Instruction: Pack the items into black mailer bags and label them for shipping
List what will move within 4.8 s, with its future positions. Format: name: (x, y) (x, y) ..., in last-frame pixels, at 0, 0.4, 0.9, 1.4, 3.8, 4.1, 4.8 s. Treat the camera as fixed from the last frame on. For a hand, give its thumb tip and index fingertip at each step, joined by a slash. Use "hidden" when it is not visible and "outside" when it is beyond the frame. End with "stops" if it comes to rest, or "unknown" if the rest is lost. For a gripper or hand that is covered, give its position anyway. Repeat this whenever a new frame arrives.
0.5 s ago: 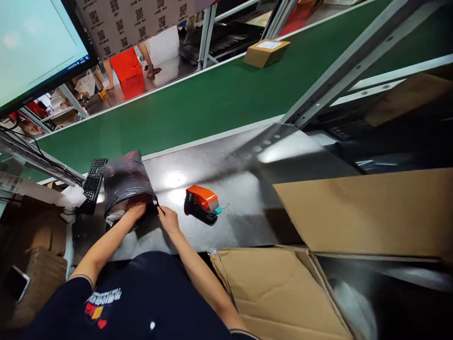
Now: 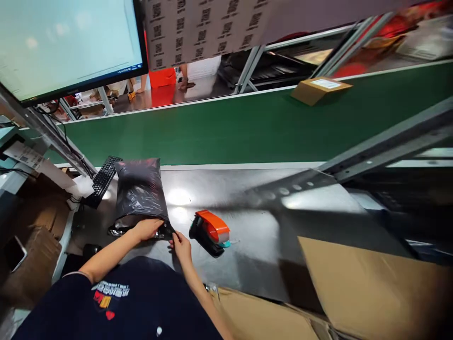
left hand: (157, 228)/(164, 225) (137, 212)/(129, 187) (144, 218)/(137, 195) (145, 220)/(139, 198) (160, 217)/(166, 212) (157, 226)/(164, 216) (119, 229)/(117, 232)
right hand: (173, 232)/(170, 232) (138, 202)/(140, 189) (139, 207)/(141, 195) (140, 208)/(142, 197) (158, 225)/(158, 217) unknown

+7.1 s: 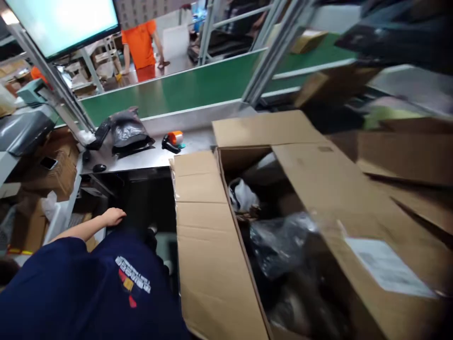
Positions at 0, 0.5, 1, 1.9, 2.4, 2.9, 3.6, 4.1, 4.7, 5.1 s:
left hand: (121, 217)/(126, 216) (125, 156)/(129, 147) (134, 145)/(142, 140) (132, 148)/(143, 145) (133, 149)/(144, 147) (139, 156)/(141, 149) (135, 160)/(138, 155) (135, 155)/(137, 156) (134, 154)/(136, 153) (128, 153)/(134, 149)

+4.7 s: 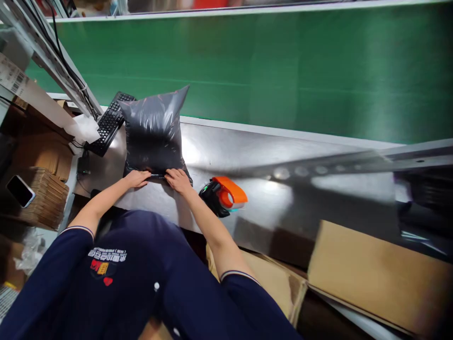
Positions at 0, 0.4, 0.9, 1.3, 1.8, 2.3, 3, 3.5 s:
left hand: (147, 182)/(151, 177) (139, 179)/(149, 173) (128, 175)/(129, 176) (127, 163)/(122, 168) (131, 158)/(128, 161) (156, 163)/(157, 147) (159, 170)/(166, 156) (166, 162)/(167, 152)
right hand: (167, 178)/(163, 177) (168, 172)/(166, 172) (168, 171)/(167, 172) (168, 169)/(167, 171) (166, 167)/(166, 169) (168, 163)/(169, 158) (181, 179)/(172, 168) (189, 162)/(189, 163)

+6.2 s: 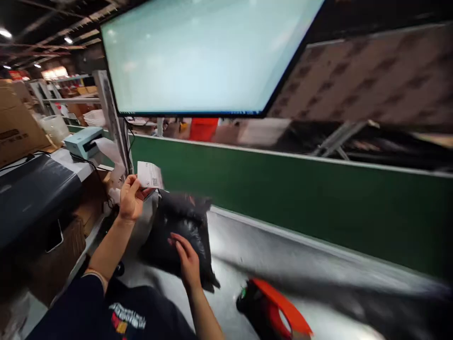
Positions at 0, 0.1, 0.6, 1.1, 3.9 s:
white shipping label: (149, 175) (164, 186) (176, 229) hidden hidden
left hand: (135, 181)/(142, 174) (139, 189)/(147, 183) (151, 234)/(149, 238) (147, 242)/(144, 247) unknown
right hand: (177, 243)/(171, 237) (174, 236)/(167, 231) (182, 230)/(183, 232) unknown

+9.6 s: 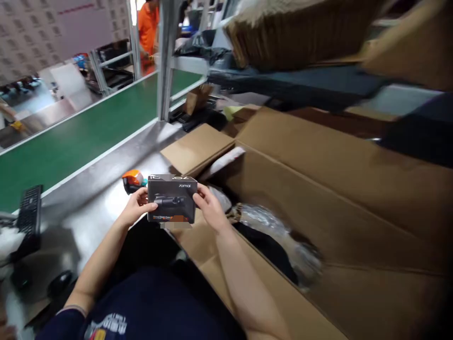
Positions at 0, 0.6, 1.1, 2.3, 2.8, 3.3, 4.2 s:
small black and orange product box: (171, 199) (58, 222) (36, 223) (36, 230) (77, 220) (87, 222) (89, 222)
left hand: (159, 205)/(157, 193) (67, 239)/(67, 238) (15, 236)/(28, 234) (34, 237)/(51, 235) (65, 221)/(78, 218) (78, 231)/(79, 226) (86, 223)/(87, 219)

